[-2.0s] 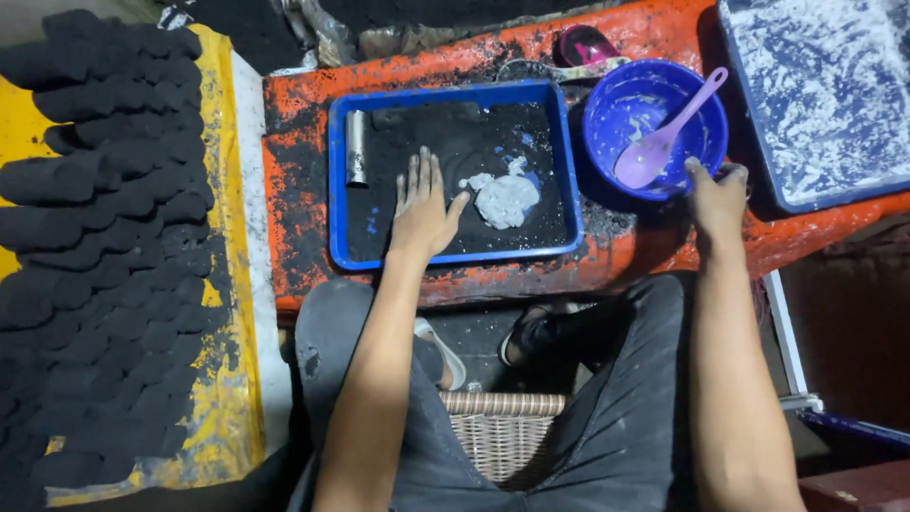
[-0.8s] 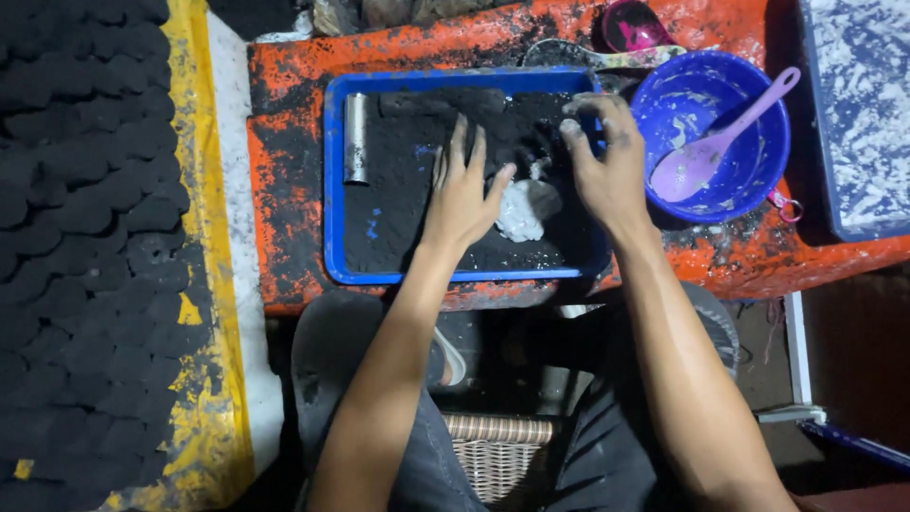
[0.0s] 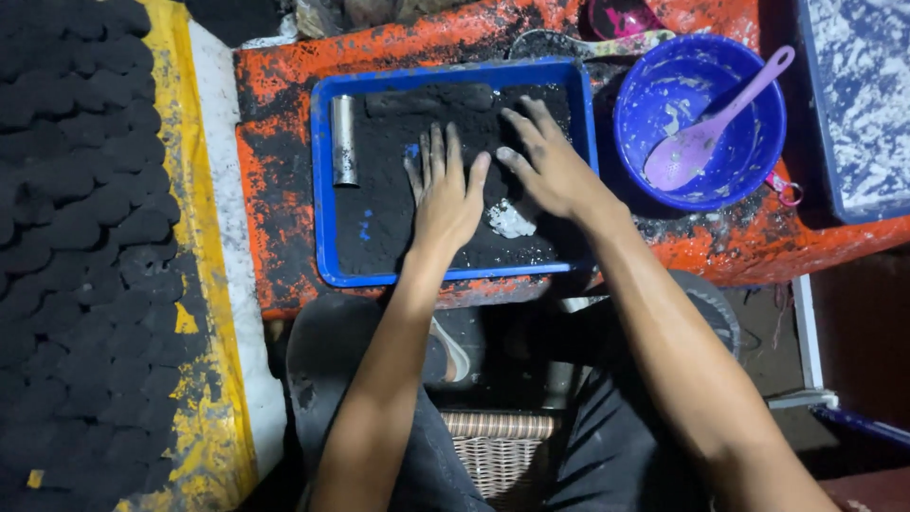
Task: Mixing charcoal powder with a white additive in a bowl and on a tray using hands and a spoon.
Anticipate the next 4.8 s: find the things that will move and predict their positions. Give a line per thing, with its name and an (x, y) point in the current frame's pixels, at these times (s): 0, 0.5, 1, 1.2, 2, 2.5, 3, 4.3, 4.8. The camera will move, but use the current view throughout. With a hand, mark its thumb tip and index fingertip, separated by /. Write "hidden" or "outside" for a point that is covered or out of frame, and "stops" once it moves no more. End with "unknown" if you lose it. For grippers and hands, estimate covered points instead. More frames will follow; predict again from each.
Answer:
white additive lump: (510, 216) (511, 214) (509, 203) (509, 198) (507, 179) (506, 171) (501, 171) (500, 177) (497, 179)
left hand: (493, 162)/(463, 132) (493, 158)/(473, 128) (505, 156)/(483, 133) (495, 149)/(477, 127) (480, 137)/(475, 120) (503, 148)/(494, 124) (484, 139)/(476, 129) (498, 145)/(498, 136) (480, 148)/(480, 155)
right hand: (500, 155)/(502, 111) (529, 194)/(525, 156) (491, 240)/(493, 162) (487, 227)/(489, 158) (487, 196)/(492, 132) (494, 178)/(495, 136) (497, 170)/(504, 161) (500, 174)/(496, 157) (507, 181)/(507, 130)

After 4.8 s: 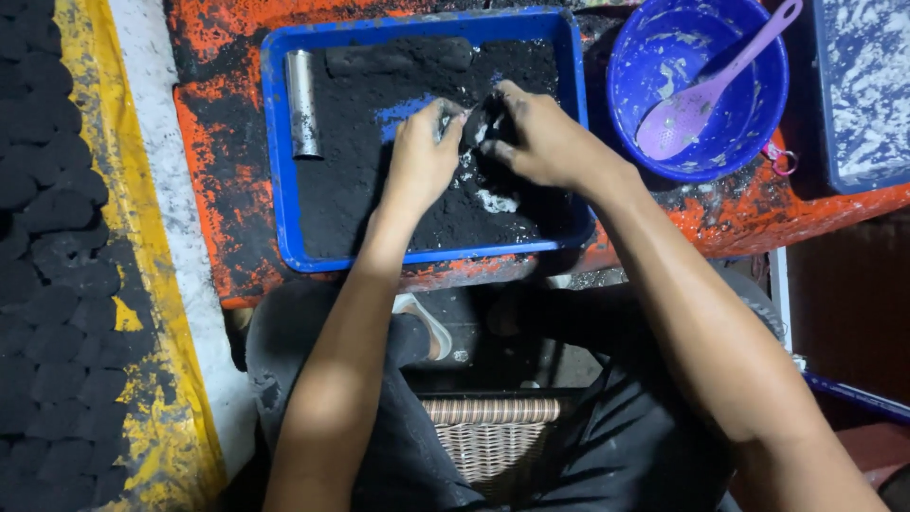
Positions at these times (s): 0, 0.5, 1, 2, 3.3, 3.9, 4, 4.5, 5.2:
left hand: (462, 114)/(462, 122) (468, 115)/(460, 130) (472, 142)/(457, 141) (473, 135)/(450, 133) (467, 154)/(448, 120) (470, 145)/(461, 96) (484, 152)/(467, 103) (486, 208)/(459, 111) (467, 162)/(468, 122)
right hand: (492, 152)/(492, 93) (478, 135)/(501, 126) (502, 155)/(497, 124) (508, 158)/(502, 116) (507, 137)/(521, 138) (506, 198)/(489, 119) (521, 215)/(493, 133) (485, 172)/(484, 139) (482, 156)/(482, 116)

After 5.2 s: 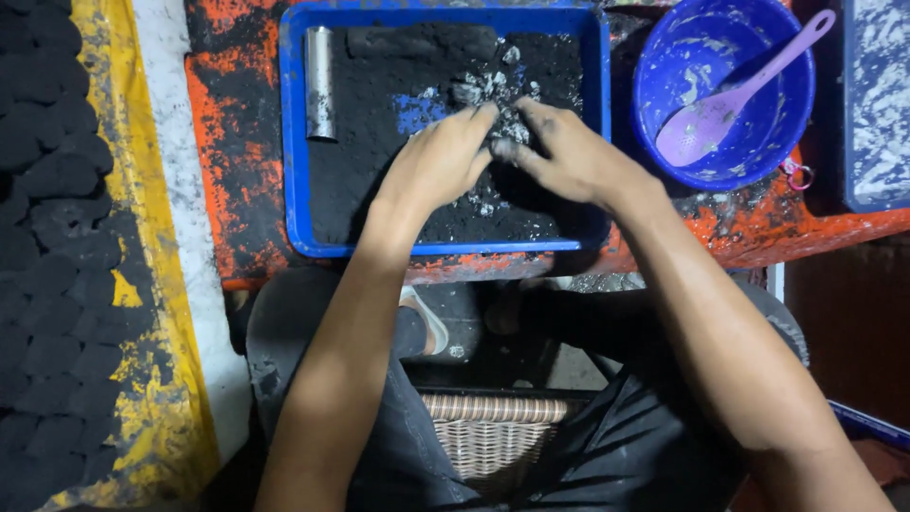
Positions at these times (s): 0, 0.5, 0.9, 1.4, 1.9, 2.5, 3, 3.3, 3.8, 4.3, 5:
white additive lump: (503, 125) (501, 118) (496, 120) (496, 124) (496, 129) (493, 119) (497, 130) (495, 130) (481, 126) (479, 131) (487, 129)
left hand: (489, 155)/(493, 114) (484, 127)/(495, 89) (480, 143)/(469, 137) (479, 136)/(476, 101) (482, 157)/(493, 99) (482, 144)/(478, 123) (486, 131)/(478, 94) (485, 120)/(466, 118) (483, 210)/(475, 111) (462, 124)/(454, 106) (478, 136)/(472, 104)
right hand: (507, 149)/(509, 109) (521, 117)/(502, 117) (516, 125)/(519, 113) (522, 147)/(545, 150) (530, 137)/(540, 149) (523, 125)/(540, 136) (529, 123)/(531, 111) (534, 120)/(542, 102) (504, 188)/(490, 102) (514, 109)/(522, 115) (517, 111)/(539, 129)

